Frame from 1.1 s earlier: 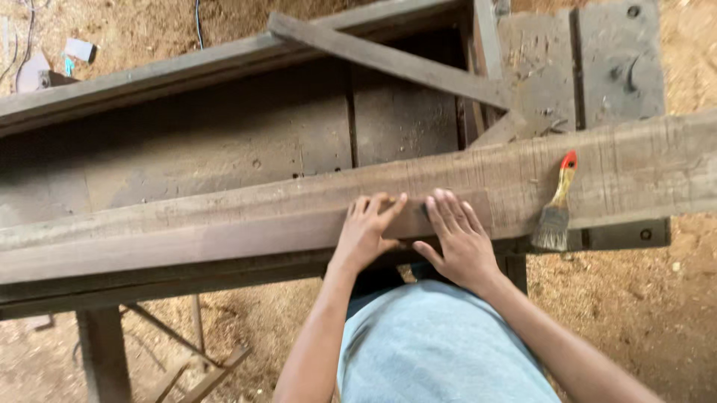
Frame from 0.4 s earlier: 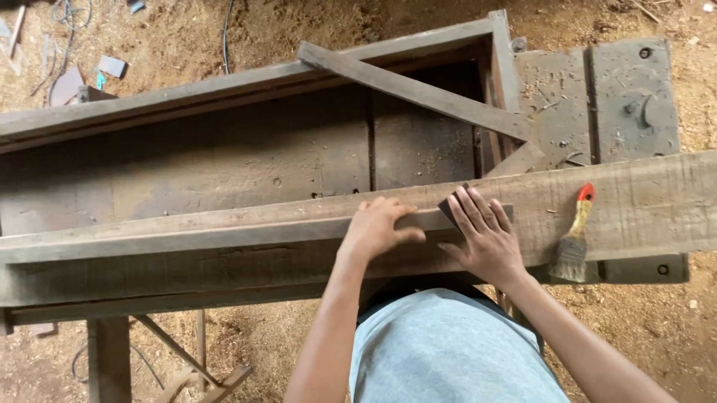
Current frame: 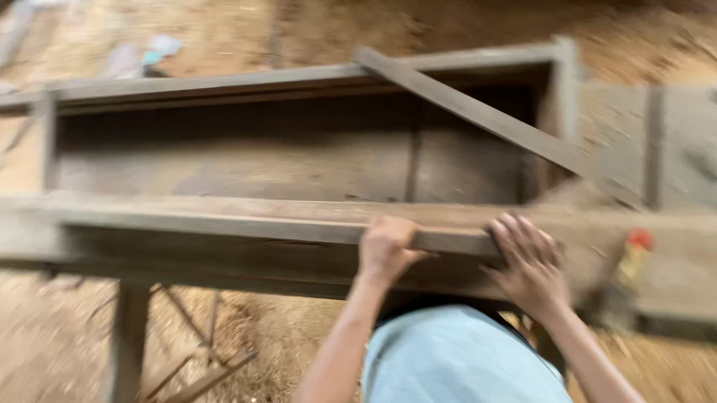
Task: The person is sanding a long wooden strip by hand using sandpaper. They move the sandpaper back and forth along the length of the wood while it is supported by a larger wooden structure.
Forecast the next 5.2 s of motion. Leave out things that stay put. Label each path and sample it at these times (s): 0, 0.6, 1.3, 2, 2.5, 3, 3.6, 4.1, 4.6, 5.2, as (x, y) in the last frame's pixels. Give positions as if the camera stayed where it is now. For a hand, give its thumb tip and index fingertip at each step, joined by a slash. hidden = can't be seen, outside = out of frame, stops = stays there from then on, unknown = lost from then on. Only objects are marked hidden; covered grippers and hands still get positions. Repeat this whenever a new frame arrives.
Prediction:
long narrow wooden strip: (286, 227) (275, 231) (297, 235) (290, 235) (283, 233) (291, 233) (293, 235) (280, 237) (300, 233) (290, 234)
dark sandpaper piece: (502, 231) (515, 244) (426, 239) (429, 238) (530, 246) (501, 240) (417, 240) (359, 242) (521, 251) (472, 242)
left hand: (431, 258)/(415, 232) (427, 256)/(414, 228) (409, 260)/(415, 214) (427, 254)/(420, 213) (519, 254)/(522, 208) (487, 246)/(499, 224) (402, 251)/(408, 224) (344, 245)/(352, 221) (503, 251)/(511, 228) (457, 248)/(461, 223)
right hand: (484, 270)/(497, 225) (492, 266)/(512, 216) (424, 266)/(428, 202) (425, 275)/(433, 217) (514, 282)/(533, 213) (502, 259)/(494, 209) (427, 255)/(419, 214) (369, 255)/(361, 215) (516, 268)/(519, 213) (485, 255)/(470, 221)

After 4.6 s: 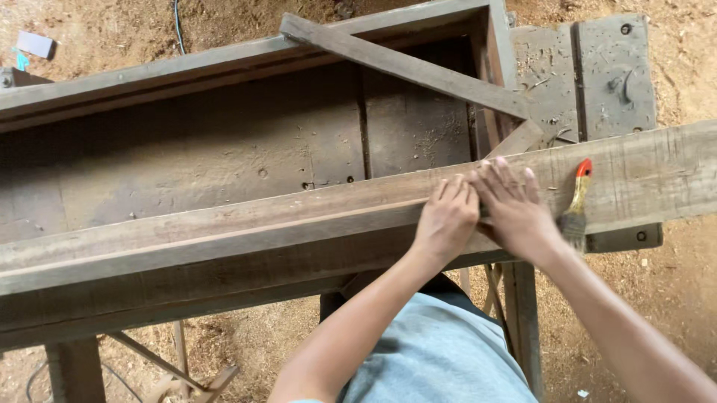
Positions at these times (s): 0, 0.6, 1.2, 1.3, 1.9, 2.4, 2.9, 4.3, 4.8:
long narrow wooden strip: (253, 236) (242, 240) (231, 243) (233, 243) (241, 240) (240, 238) (169, 255) (50, 272) (88, 270)
dark sandpaper piece: (482, 206) (435, 207) (290, 235) (263, 240) (269, 239) (184, 241) (106, 260) outside (48, 276)
left hand: (466, 209)/(469, 185) (422, 215)/(421, 190) (275, 241)/(274, 217) (248, 247)/(248, 224) (257, 250)/(253, 219) (169, 269)/(145, 242) (85, 269)/(75, 243) outside (3, 281)/(13, 254)
right hand: (480, 222)/(474, 168) (449, 216)/(429, 185) (308, 242)/(290, 211) (278, 250)/(261, 219) (284, 246)/(267, 214) (205, 264)/(180, 229) (123, 274)/(98, 244) (2, 320)/outside (47, 313)/(42, 250)

